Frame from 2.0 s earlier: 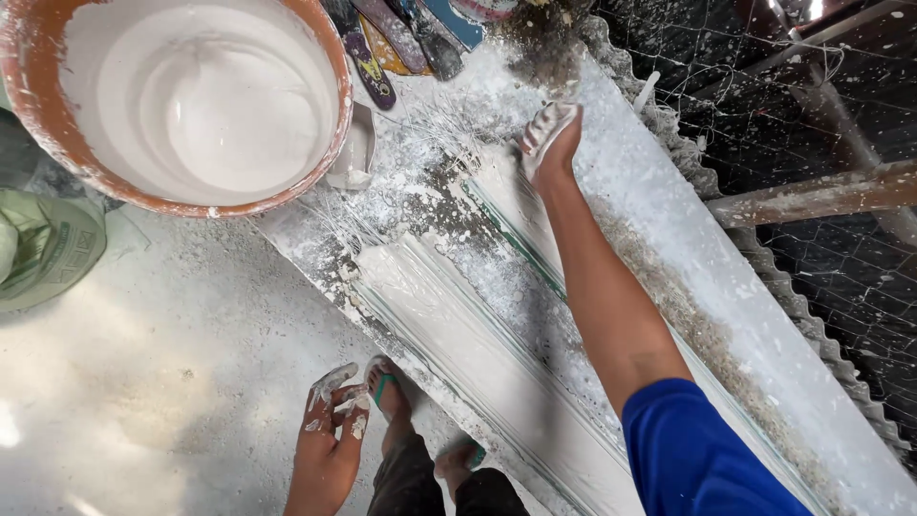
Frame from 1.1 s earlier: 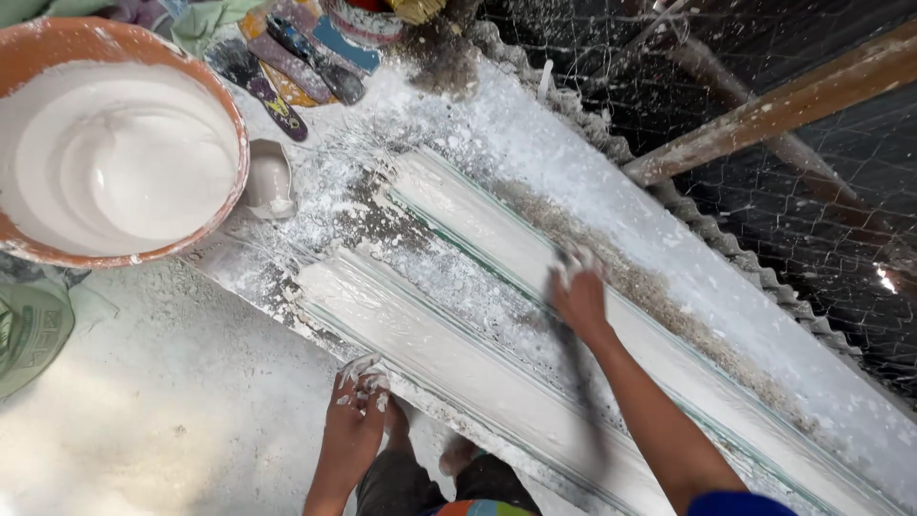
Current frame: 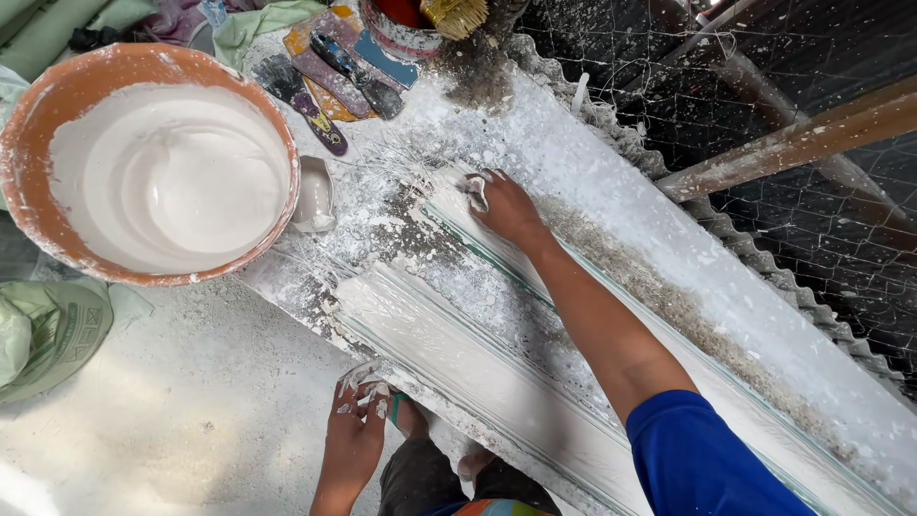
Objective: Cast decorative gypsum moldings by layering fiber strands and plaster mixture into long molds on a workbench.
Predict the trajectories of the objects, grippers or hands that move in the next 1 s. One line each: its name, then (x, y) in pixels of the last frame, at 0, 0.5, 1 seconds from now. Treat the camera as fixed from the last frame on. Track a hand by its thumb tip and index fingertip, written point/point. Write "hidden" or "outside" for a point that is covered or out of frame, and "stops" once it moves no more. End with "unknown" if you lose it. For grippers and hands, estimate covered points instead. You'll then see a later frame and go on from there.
left hand: (381, 403)/(387, 380) (384, 398)/(391, 372) (409, 386)/(411, 351)
right hand: (474, 206)/(473, 196) (486, 197)/(496, 187) (603, 195)/(610, 194)

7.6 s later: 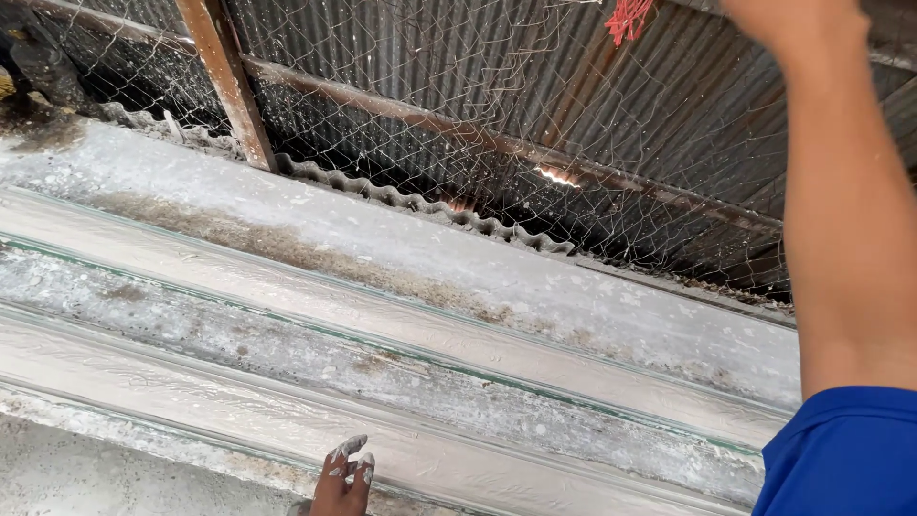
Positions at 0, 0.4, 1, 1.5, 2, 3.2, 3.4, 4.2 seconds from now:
red string loop: hidden (472, 202) (226, 423) (53, 414) outside (4, 200) stops
red string loop: hidden (471, 207) (157, 456) outside outside outside outside outside
left hand: (367, 464)/(364, 443) (384, 456)/(384, 431) (191, 478)/(213, 455) outside outside outside outside outside

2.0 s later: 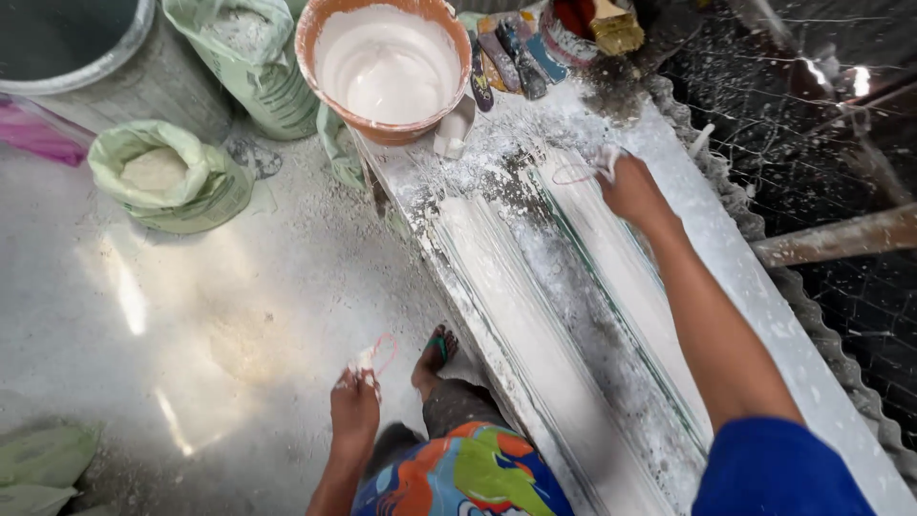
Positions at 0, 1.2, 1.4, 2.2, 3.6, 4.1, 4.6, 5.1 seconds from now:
red string loop: (576, 173) (547, 157) stops
red string loop: (380, 353) (430, 175) (435, 169) (429, 184) hidden (445, 174) stops
left hand: (370, 376)/(377, 378) (438, 213)/(441, 210) (443, 208)/(447, 205) (431, 197)/(426, 204) (446, 245)/(450, 236) (471, 282)/(474, 271) (461, 249)/(462, 236) (457, 254)/(458, 240)
right hand: (603, 182)/(598, 171) (454, 225)/(464, 226) (442, 225)/(450, 223) (450, 215)/(454, 220) (463, 249)/(481, 255) (557, 362)/(567, 386) (550, 188)/(548, 213) (509, 211)/(517, 218)

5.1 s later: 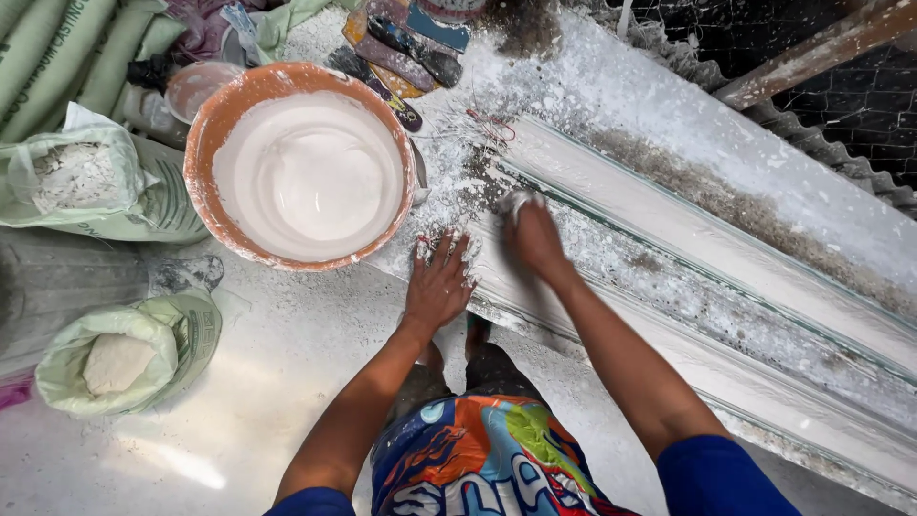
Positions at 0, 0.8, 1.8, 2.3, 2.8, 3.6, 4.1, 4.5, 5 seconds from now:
red string loop: (491, 128) (491, 128) (491, 128) (484, 123) (481, 128) (491, 155) (486, 150) (496, 141) (499, 142)
left hand: (471, 279)/(460, 261) (472, 285)/(467, 265) (462, 281)/(454, 265) (479, 143)/(470, 133) (475, 126)/(471, 121) (490, 145)/(483, 139) (484, 144)/(468, 142) (482, 134)/(478, 135) (485, 147)/(479, 146)
right hand: (497, 216)/(505, 215) (498, 296)/(521, 283) (582, 222)/(576, 242) (665, 120)/(637, 134) (549, 146)/(550, 149) (493, 176)/(505, 163) (501, 162)/(503, 153) (508, 147)/(527, 144) (525, 156)/(537, 153)

